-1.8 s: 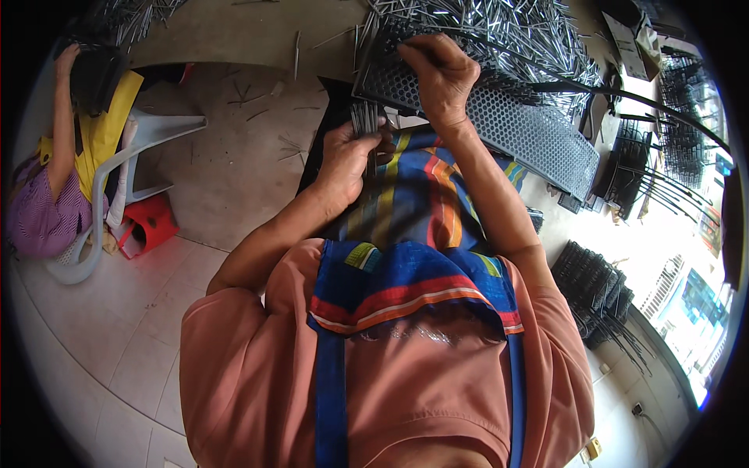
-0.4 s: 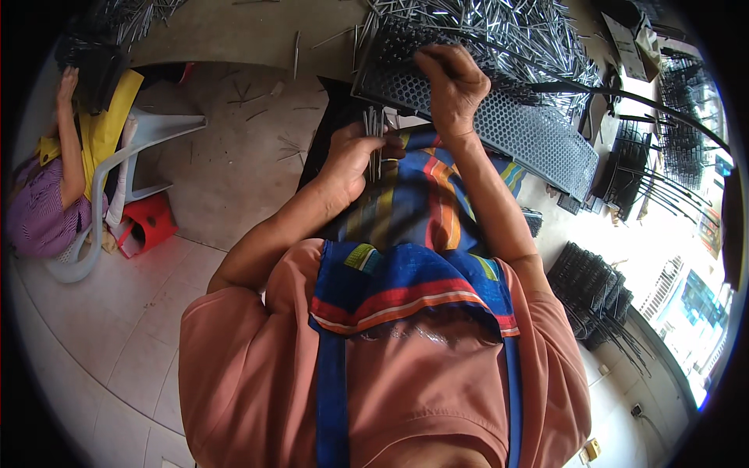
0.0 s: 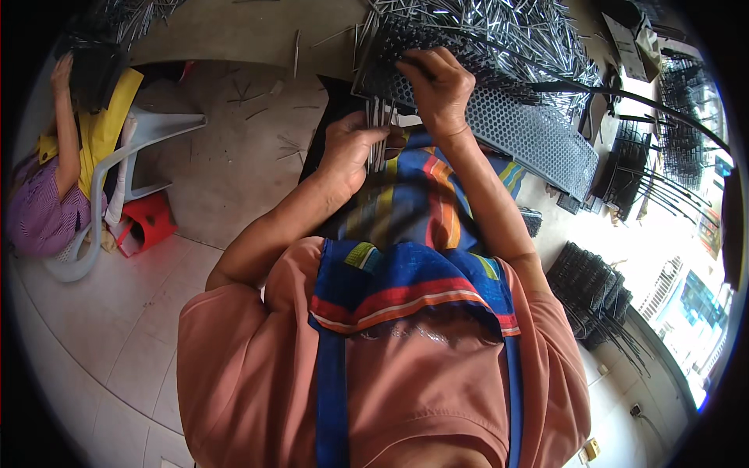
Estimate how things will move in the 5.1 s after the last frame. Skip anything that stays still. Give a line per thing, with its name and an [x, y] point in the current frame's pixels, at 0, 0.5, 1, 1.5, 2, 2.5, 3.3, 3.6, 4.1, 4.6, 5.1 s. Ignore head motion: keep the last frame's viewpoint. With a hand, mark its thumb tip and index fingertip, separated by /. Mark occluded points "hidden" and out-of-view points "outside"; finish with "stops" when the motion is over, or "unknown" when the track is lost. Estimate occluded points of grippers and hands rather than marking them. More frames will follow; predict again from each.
bundle of thin metal rods: [378, 129] [382, 126] [384, 124] [387, 126] [390, 127] [397, 119] [402, 125] [416, 127] [412, 141] [413, 134] [422, 133]
left hand: [387, 128]/[391, 120] [393, 119]/[398, 113] [391, 124]/[397, 116] [393, 123]/[399, 118] [396, 124]/[402, 117] [402, 117]/[407, 111] [409, 122]/[413, 115] [421, 123]/[427, 115] [424, 127]/[432, 131] [422, 124]/[433, 122] [430, 122]/[441, 122]
right hand: [407, 62]/[411, 55] [401, 95]/[403, 89] [443, 62]/[447, 60] [436, 60]/[439, 56] [419, 61]/[423, 56] [424, 83]/[429, 74] [434, 72]/[434, 62] [439, 101]/[443, 100] [483, 85]/[488, 83] [471, 81]/[475, 77] [462, 83]/[467, 75]

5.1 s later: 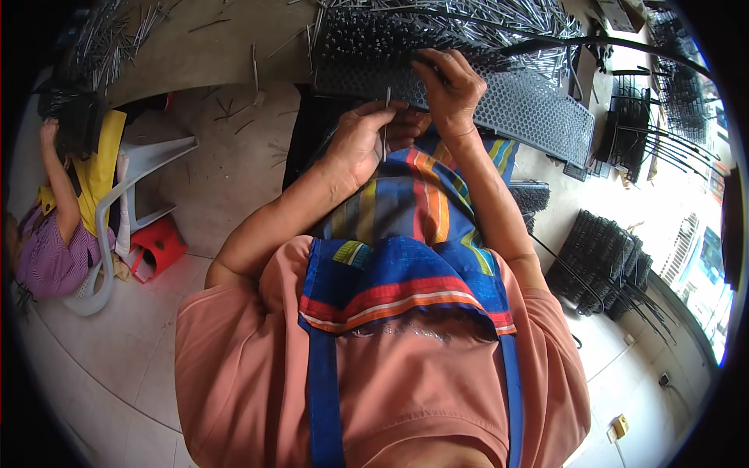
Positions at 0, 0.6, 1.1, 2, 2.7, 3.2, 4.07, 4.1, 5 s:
bundle of thin metal rods: [386, 123] [418, 106] hidden hidden hidden hidden hidden hidden hidden
left hand: [392, 110]/[405, 107] [420, 109]/[429, 104] [395, 77]/[402, 69] outside outside outside outside outside outside
right hand: [419, 62]/[422, 53] [427, 87]/[427, 84] [450, 52]/[456, 50] [443, 106]/[447, 100] [428, 114]/[431, 106] [430, 124]/[430, 114] [439, 128]/[440, 119] [443, 125]/[445, 118] outside

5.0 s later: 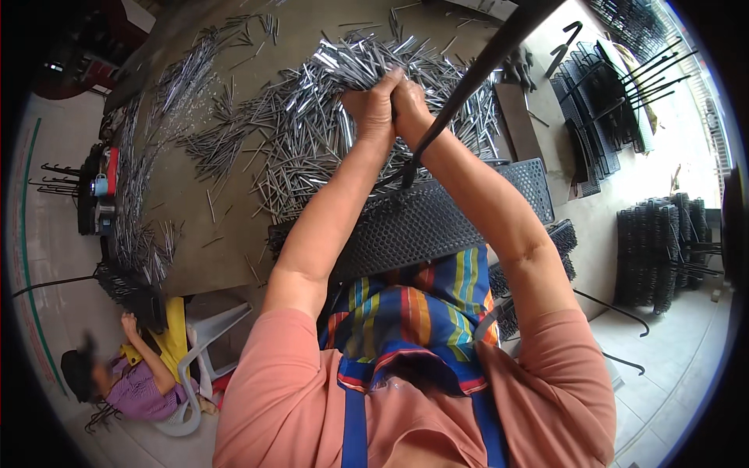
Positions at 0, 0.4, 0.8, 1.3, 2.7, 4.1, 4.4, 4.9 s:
bundle of thin metal rods: [357, 68] [353, 92] [356, 128] [238, 163] [369, 323] [356, 300] [362, 297] [375, 294]
left hand: [390, 69]/[377, 67] [368, 110]/[373, 96] [355, 155]/[353, 145] [263, 160]/[254, 156] [377, 336]/[389, 315] [370, 304]/[369, 290] [373, 301]/[370, 287] [383, 309]/[384, 291]
right hand: [393, 65]/[378, 79] [376, 74]/[364, 86] [399, 72]/[392, 79] [386, 87]/[384, 91] [350, 280]/[343, 260] [354, 233]/[348, 230] [348, 243]/[338, 235] [352, 275]/[356, 267]

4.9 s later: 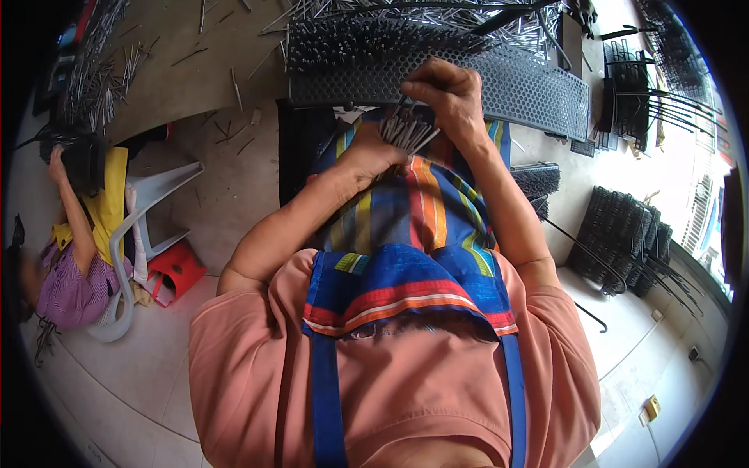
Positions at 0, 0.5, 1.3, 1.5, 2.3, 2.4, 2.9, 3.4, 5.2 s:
bundle of thin metal rods: [405, 135] [388, 132] [382, 126] [382, 125] [377, 129] [377, 129] [375, 131] [374, 129] [362, 127]
left hand: [411, 155]/[416, 134] [407, 140]/[406, 124] [406, 130]/[403, 115] [406, 131]/[404, 115] [398, 138]/[396, 122] [397, 140]/[396, 123] [396, 139]/[396, 125] [394, 138]/[394, 126] [383, 134]/[385, 119]
right hand: [404, 89]/[409, 84] [451, 44]/[451, 40] [421, 75]/[424, 70] [412, 98]/[413, 99] [432, 44]/[435, 38] [429, 44]/[432, 39] [416, 47]/[416, 39] [420, 47]/[420, 40] [403, 57]/[400, 48]

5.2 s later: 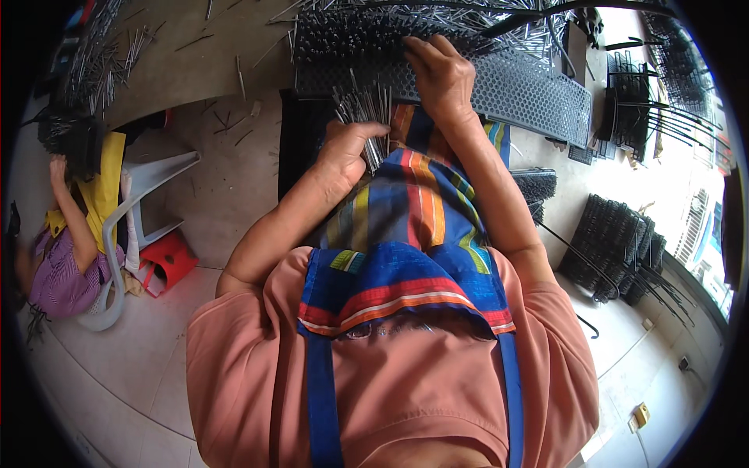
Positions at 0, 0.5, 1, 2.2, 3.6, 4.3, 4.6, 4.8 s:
bundle of thin metal rods: [367, 122] [361, 127] [366, 129] [366, 124] [346, 123] [354, 121] [361, 123] [351, 124]
left hand: [388, 129]/[391, 115] [382, 132]/[384, 124] [383, 138]/[386, 129] [388, 132]/[389, 117] [370, 125]/[370, 112] [374, 126]/[376, 115] [382, 128]/[382, 112] [374, 126]/[375, 114]
right hand: [413, 54]/[411, 45] [434, 72]/[435, 69] [445, 57]/[447, 51] [394, 97]/[398, 101] [404, 70]/[404, 70] [406, 61]/[407, 52] [385, 96]/[387, 96] [416, 71]/[416, 73]

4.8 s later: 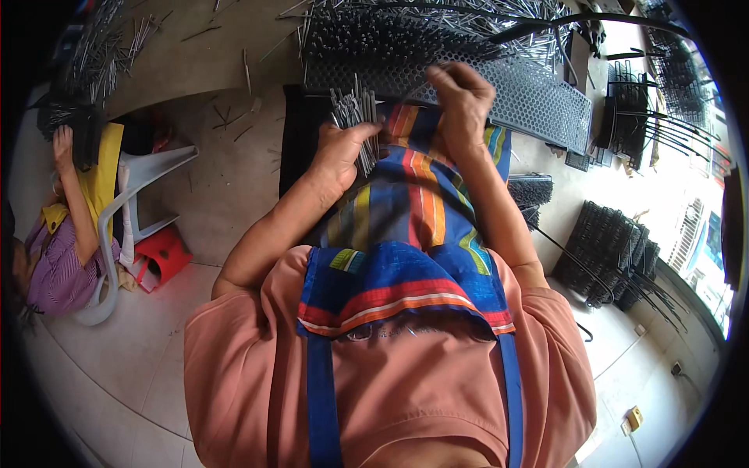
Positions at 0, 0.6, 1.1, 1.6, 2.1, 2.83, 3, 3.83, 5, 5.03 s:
bundle of thin metal rods: [358, 122] [363, 123] [361, 121] [326, 129] [316, 126] [317, 128] [321, 129] [322, 125] [342, 130] [343, 130]
left hand: [381, 126]/[383, 113] [382, 128]/[383, 119] [383, 126]/[386, 113] [346, 129]/[345, 118] [335, 124]/[338, 117] [340, 125]/[340, 115] [341, 127]/[343, 120] [340, 117]/[343, 111] [361, 134]/[362, 128] [361, 133]/[363, 126]
right hand: [427, 73]/[426, 74] [433, 65]/[437, 60] [393, 99]/[395, 99] [359, 49]/[359, 43] [333, 50]/[332, 42] [345, 70]/[350, 70] [363, 39]/[364, 36] [349, 52]/[350, 45] [362, 46]/[363, 37] [361, 49]/[362, 39]

